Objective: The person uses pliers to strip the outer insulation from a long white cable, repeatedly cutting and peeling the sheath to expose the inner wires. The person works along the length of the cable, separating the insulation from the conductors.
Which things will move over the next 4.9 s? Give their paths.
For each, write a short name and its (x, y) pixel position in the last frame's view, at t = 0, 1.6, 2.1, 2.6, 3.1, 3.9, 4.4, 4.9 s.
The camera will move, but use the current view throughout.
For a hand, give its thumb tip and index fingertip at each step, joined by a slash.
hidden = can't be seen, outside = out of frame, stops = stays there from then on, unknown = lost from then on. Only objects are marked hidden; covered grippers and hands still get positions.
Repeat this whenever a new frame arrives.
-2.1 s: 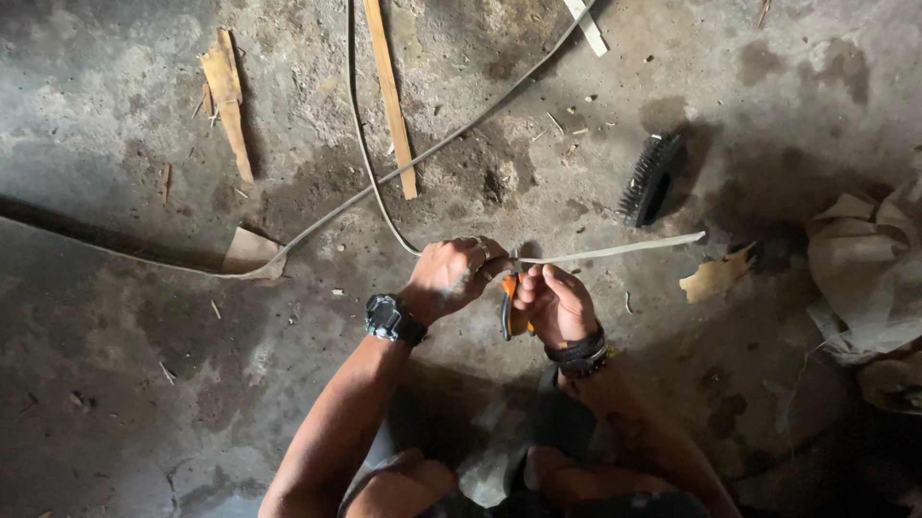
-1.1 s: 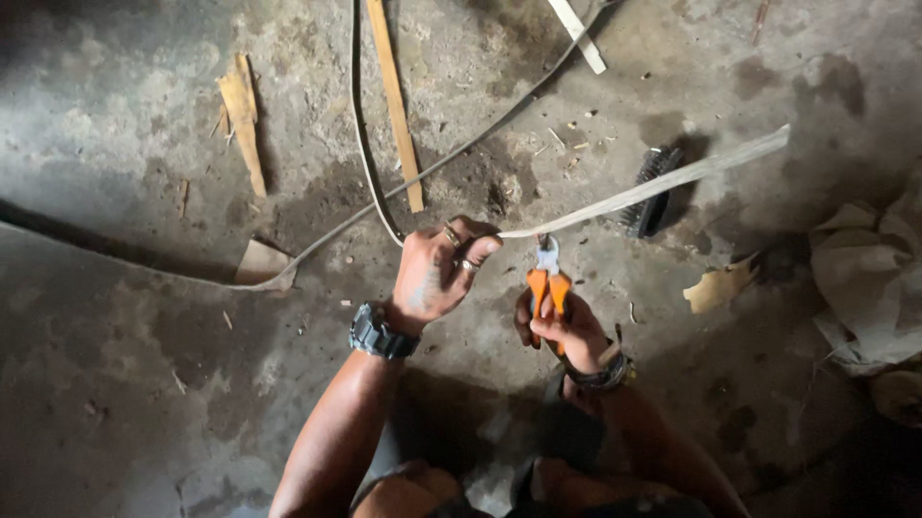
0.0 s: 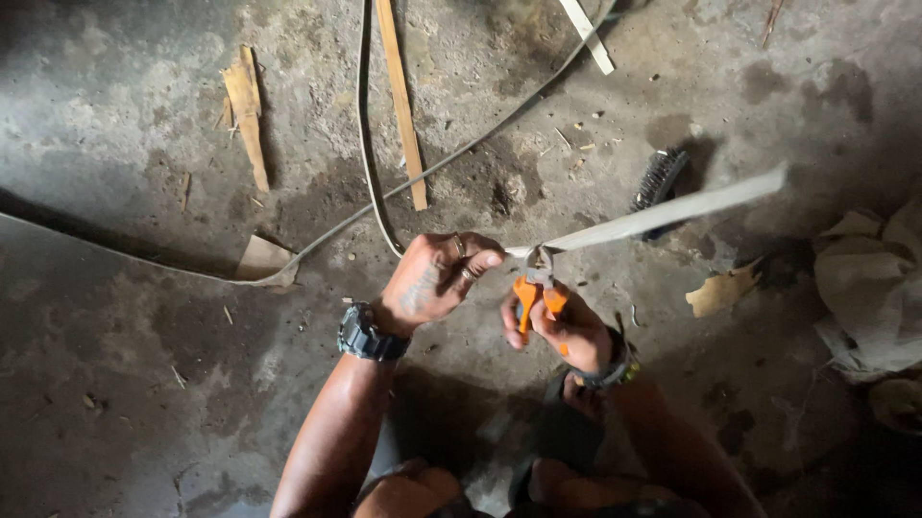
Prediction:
orange-handled pliers: (539, 292) (724, 280) (694, 237) (682, 262) (593, 274) (577, 271) (540, 253) (587, 243)
long white flat cable: (409, 256) (459, 257) (417, 251) (310, 190) (327, 187) (377, 180) (412, 225) (447, 269)
left hand: (494, 259)/(494, 259) (443, 289)/(437, 260) (453, 285)/(442, 276) (425, 179)/(411, 173) (501, 149)/(486, 152) (462, 205)/(461, 200) (475, 239)/(473, 236) (517, 272)/(518, 266)
right hand: (545, 326)/(522, 310) (696, 298)/(698, 289) (673, 281)/(675, 271) (666, 266)/(671, 255) (569, 314)/(561, 290) (562, 305)/(558, 287) (527, 276)/(534, 266) (554, 247)/(568, 249)

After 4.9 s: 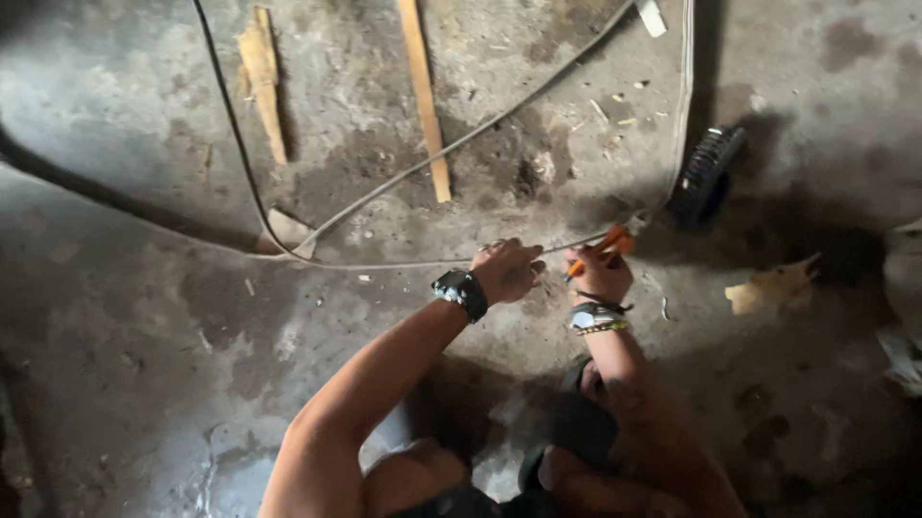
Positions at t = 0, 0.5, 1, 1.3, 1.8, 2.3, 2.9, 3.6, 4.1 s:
orange-handled pliers: (612, 242) (652, 251) (742, 240) (729, 232) (575, 246) (584, 222) (567, 206) (559, 205) (562, 186)
long white flat cable: (461, 263) (464, 276) (481, 277) (474, 264) (428, 238) (463, 262) (461, 266) stops
left hand: (534, 269)/(536, 263) (537, 271)/(541, 259) (544, 270)/(534, 287) (542, 254)/(549, 251) (473, 205)/(461, 228) (504, 235)/(490, 247) (497, 238)/(480, 246) stops
right hand: (575, 244)/(591, 247) (612, 247)/(624, 246) (685, 237)/(706, 226) (718, 228)/(704, 227) (558, 265)/(560, 265) (561, 253)/(579, 236) (557, 239)/(583, 202) (554, 235)/(580, 197) (552, 226)/(577, 189)

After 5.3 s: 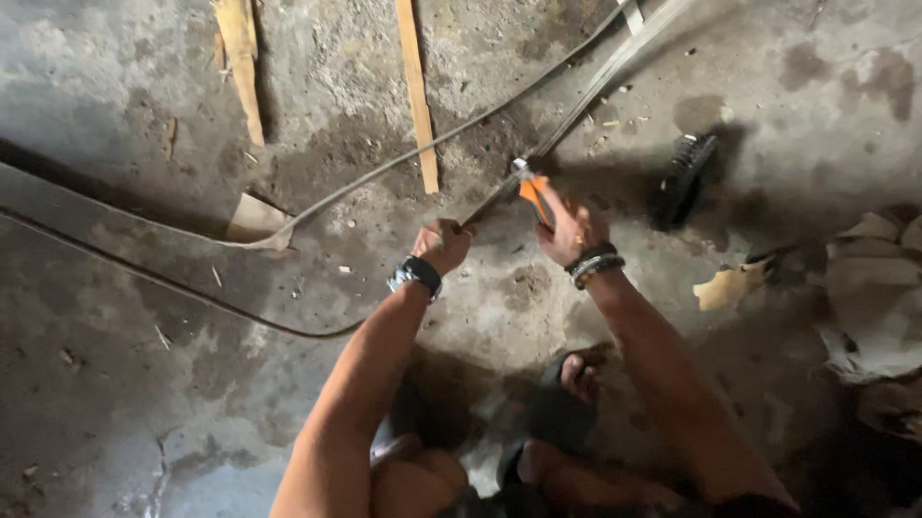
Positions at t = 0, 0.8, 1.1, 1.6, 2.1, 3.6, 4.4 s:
orange-handled pliers: (534, 189) (536, 176) (536, 192) (554, 181) (578, 161) (682, 118) (697, 101)
long white flat cable: (435, 252) (432, 248) (431, 252) (433, 248) (427, 240) (425, 226) (416, 238)
left hand: (472, 221)/(459, 231) (470, 223)/(457, 231) (468, 225)/(458, 232) (468, 223)/(458, 229) (471, 212)/(458, 222) (508, 185)/(513, 177) (506, 196)/(503, 201)
right hand: (535, 220)/(545, 172) (535, 221)/(550, 168) (536, 225)/(551, 167) (551, 218)/(570, 166) (574, 201)/(598, 159) (667, 132)/(697, 105) (697, 132)/(724, 107)

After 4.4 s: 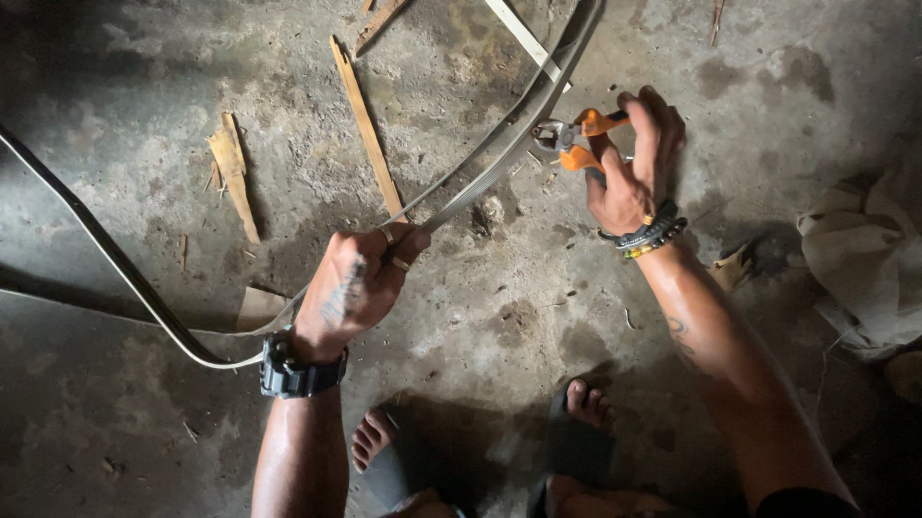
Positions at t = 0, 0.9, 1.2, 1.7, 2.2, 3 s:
orange-handled pliers: (581, 141) (567, 179) (593, 172) (591, 161) (602, 163) (608, 194)
long white flat cable: (353, 285) (381, 268) (379, 274) (381, 274) (363, 284) (434, 273)
left hand: (420, 240)/(422, 245) (448, 222)/(454, 215) (445, 226)/(451, 217) (448, 229)/(456, 221) (431, 255)/(444, 249) (498, 241)/(511, 245)
right hand: (594, 164)/(600, 140) (555, 200)/(565, 190) (567, 198)/(584, 170) (577, 194)/(598, 155) (607, 186)/(614, 148) (575, 211)/(587, 203)

